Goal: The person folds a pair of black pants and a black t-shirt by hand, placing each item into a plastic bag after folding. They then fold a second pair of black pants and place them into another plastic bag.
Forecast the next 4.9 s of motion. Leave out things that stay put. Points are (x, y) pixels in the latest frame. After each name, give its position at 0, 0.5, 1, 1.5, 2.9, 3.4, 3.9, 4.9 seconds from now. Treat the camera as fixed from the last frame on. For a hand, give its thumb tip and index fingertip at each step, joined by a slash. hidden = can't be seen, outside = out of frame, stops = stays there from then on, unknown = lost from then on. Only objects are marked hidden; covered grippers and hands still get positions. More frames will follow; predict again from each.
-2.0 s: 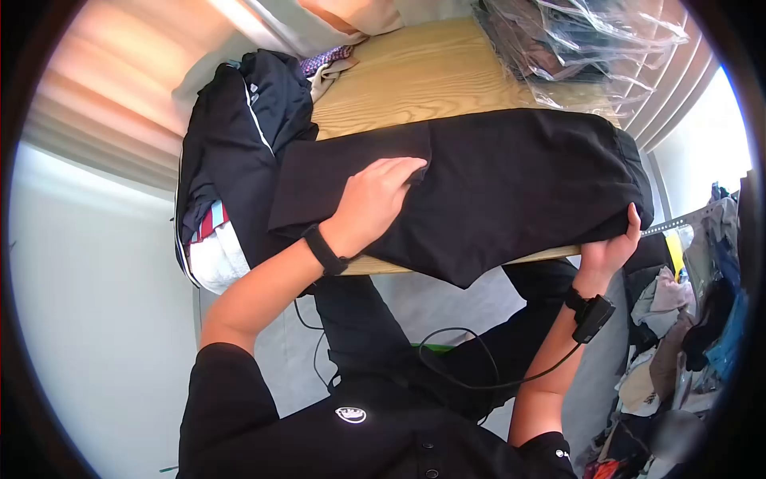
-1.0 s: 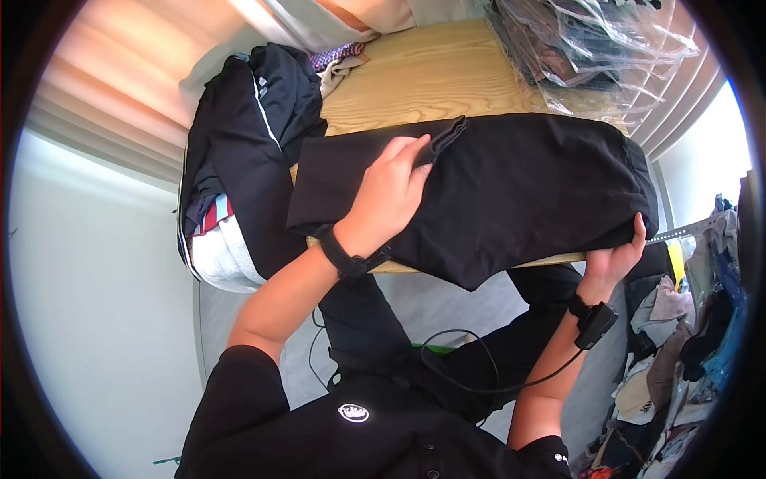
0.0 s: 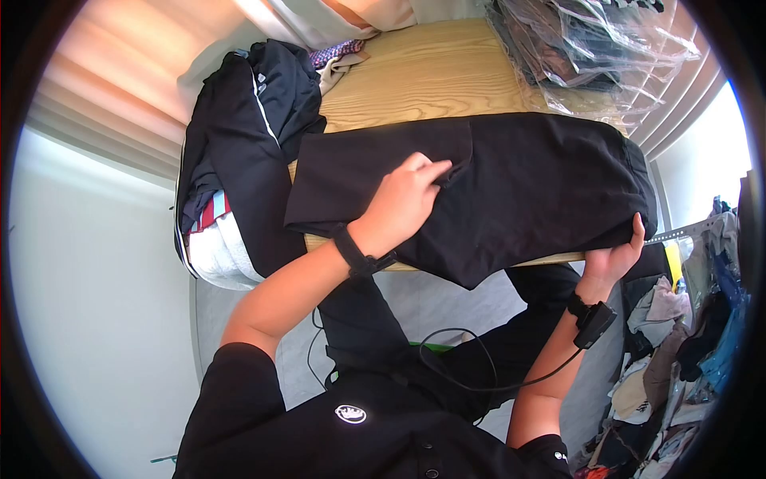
plain black pants: (485, 194) (487, 198) (496, 205) (426, 191) (427, 199) (457, 212) (442, 186) (437, 171)
left hand: (439, 188)/(448, 162) (430, 252)/(434, 203) (359, 237)/(355, 208) (335, 230)/(318, 194) (392, 359)/(396, 329) (418, 305)/(421, 254) (428, 313)/(428, 259) (425, 265)/(442, 223)
right hand: (638, 216)/(631, 193) (633, 216)/(631, 199) (708, 245)/(712, 217) (391, 228)/(378, 178) (547, 222)/(604, 190) (498, 312)/(514, 279) (487, 245)/(491, 228) unknown

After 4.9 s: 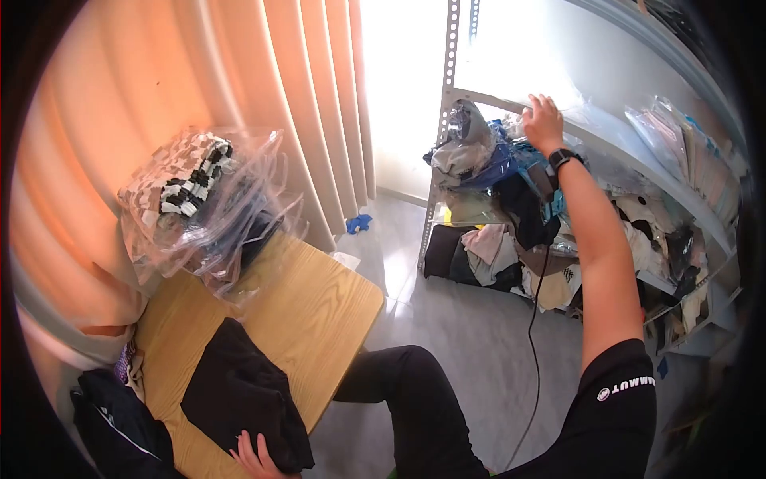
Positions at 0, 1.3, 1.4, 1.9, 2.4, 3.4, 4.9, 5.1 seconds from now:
plain black pants: (243, 393) (243, 393) (243, 393) (243, 393) (270, 403) (314, 427) (343, 400) (330, 408)
clear plastic bag: hidden (335, 358) (263, 399) (152, 408) (152, 408) (152, 408) (190, 417) (191, 416)
left hand: (292, 457)/(263, 434) (286, 460)/(263, 433) (289, 462)/(268, 435) (294, 459)/(269, 436) (297, 472)/(288, 455) outside/(287, 472) (268, 453)/(250, 442) (251, 454)/(233, 442)
right hand: (526, 111)/(531, 94) (375, 460)/(378, 476) outside (274, 425)/(250, 407) (304, 410)/(301, 382) (362, 446)/(346, 426) (369, 450)/(361, 441) (369, 458)/(361, 449)

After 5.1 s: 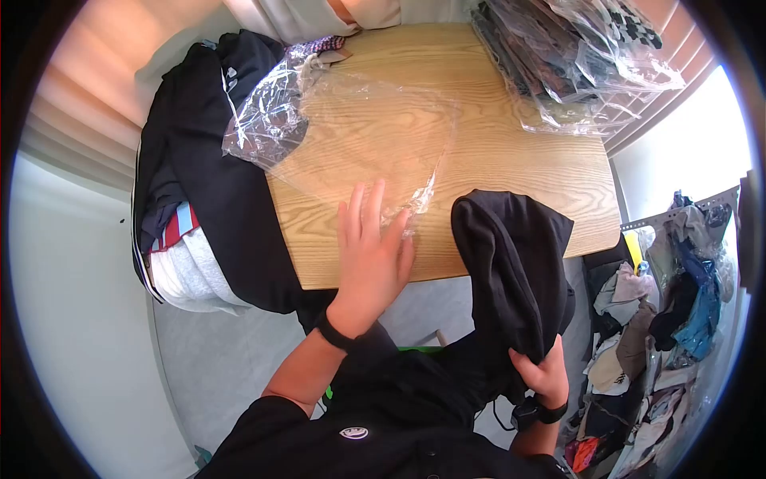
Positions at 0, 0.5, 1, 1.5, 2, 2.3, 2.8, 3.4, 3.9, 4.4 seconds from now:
plain black pants: (515, 269) (488, 263) (474, 267) (471, 293) (479, 265) (478, 236) (421, 168) (362, 181) (389, 192) (395, 180)
clear plastic bag: (347, 141) (332, 139) (406, 140) (411, 150) (452, 165) (463, 172) (422, 162) (401, 169) (427, 197) (425, 209)
left hand: (409, 237)/(406, 210) (385, 218)/(373, 185) (381, 239)/(394, 204) (392, 261)/(399, 212) (391, 267)/(408, 227) (423, 299)/(460, 284) (424, 322)/(460, 304) (453, 278)/(472, 253) (437, 363)/(464, 344) (360, 295)/(351, 301)
right hand: (519, 348)/(521, 334) (507, 355)/(507, 337) (503, 357)/(502, 336) (510, 373)/(498, 349) (507, 350)/(500, 321) (494, 330)/(495, 300) (453, 249)/(460, 204) (423, 265)/(419, 221) (435, 219)/(477, 155) (432, 255)/(471, 207)

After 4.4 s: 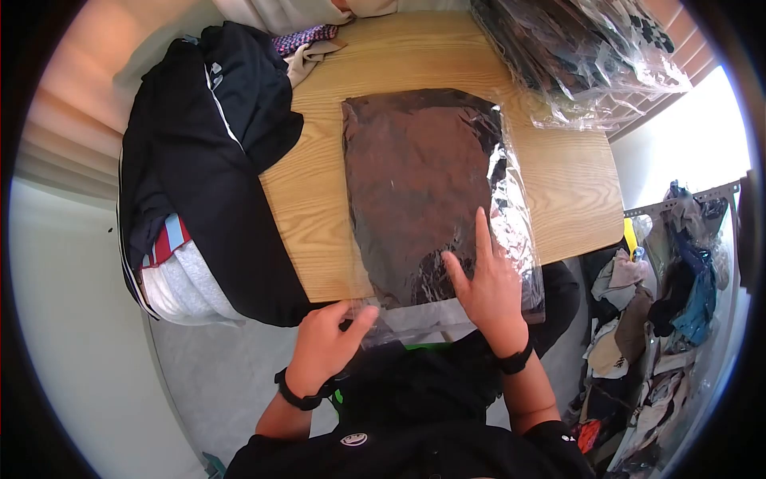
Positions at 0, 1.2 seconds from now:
clear plastic bag: (433, 210) (453, 208)
left hand: (376, 308)/(365, 313) (441, 392)/(462, 358)
right hand: (448, 261)/(486, 209) (514, 270)/(501, 262)

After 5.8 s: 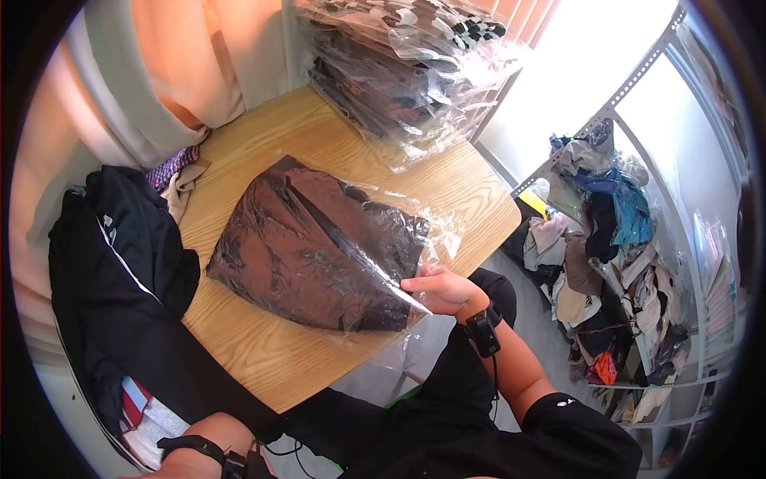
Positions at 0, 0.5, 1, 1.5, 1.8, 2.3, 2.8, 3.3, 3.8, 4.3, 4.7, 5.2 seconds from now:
plain black pants: (317, 251) (317, 250) (316, 249) (343, 268) (643, 289) outside (376, 3) stops
clear plastic bag: (329, 254) (329, 253) (328, 251) (357, 269) (667, 318) outside (386, 9) stops
black track pants with white stripes: (132, 335) (132, 335) (132, 335) (132, 335) (132, 335) (132, 335) (132, 335) (132, 335) (118, 432) (95, 370) (73, 348) (67, 331)

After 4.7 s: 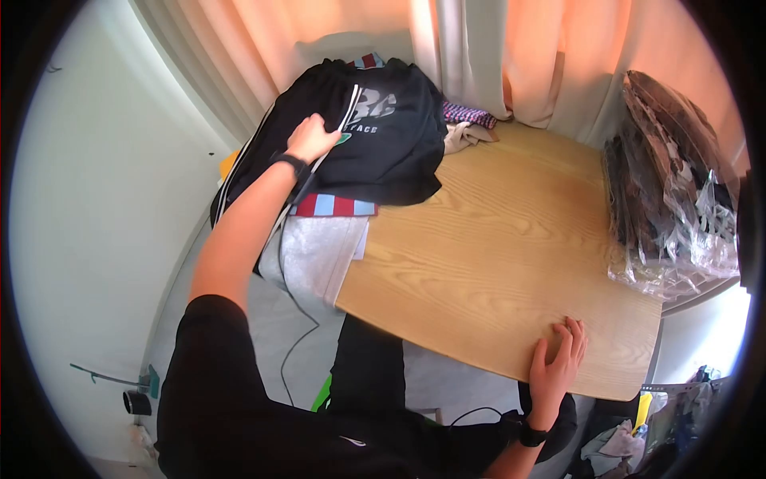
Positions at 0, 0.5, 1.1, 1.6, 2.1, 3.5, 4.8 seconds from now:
black track pants with white stripes: (293, 126) (309, 121) (520, 311) (530, 309) (522, 301) (531, 289) (496, 309)
left hand: (338, 133)/(320, 124) (384, 75)/(387, 76) (481, 301)/(496, 275) (402, 170)/(415, 156) (378, 165)/(382, 139) (429, 147)/(416, 136) (348, 179)/(342, 177)
right hand: (551, 342)/(561, 327) (552, 339)/(560, 327) (622, 369)/(614, 357) (605, 387)/(605, 385) (612, 404)/(621, 400) (638, 385)/(640, 380) (650, 352)/(656, 351)

